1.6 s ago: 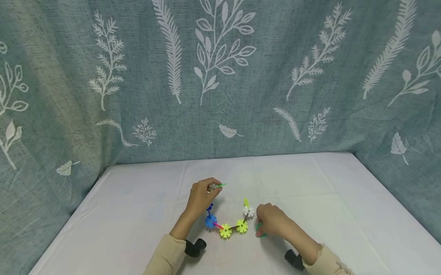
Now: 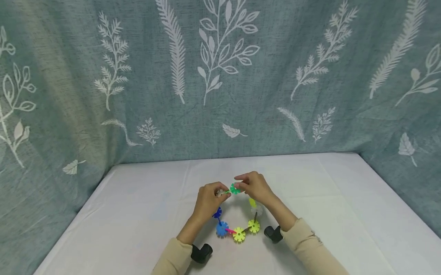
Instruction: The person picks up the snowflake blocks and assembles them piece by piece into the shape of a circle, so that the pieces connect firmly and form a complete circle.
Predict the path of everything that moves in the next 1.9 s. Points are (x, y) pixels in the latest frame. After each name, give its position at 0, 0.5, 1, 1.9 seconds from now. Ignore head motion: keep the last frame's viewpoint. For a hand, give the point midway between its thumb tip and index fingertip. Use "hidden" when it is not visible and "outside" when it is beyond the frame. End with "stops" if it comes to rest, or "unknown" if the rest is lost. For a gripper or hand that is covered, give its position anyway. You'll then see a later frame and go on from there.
multicolored chain of snowflake blocks: (238, 234) (240, 233) (244, 227) (245, 228)
left hand: (221, 191) (215, 185) (217, 188) (221, 189)
right hand: (227, 181) (238, 201) (229, 192) (230, 193)

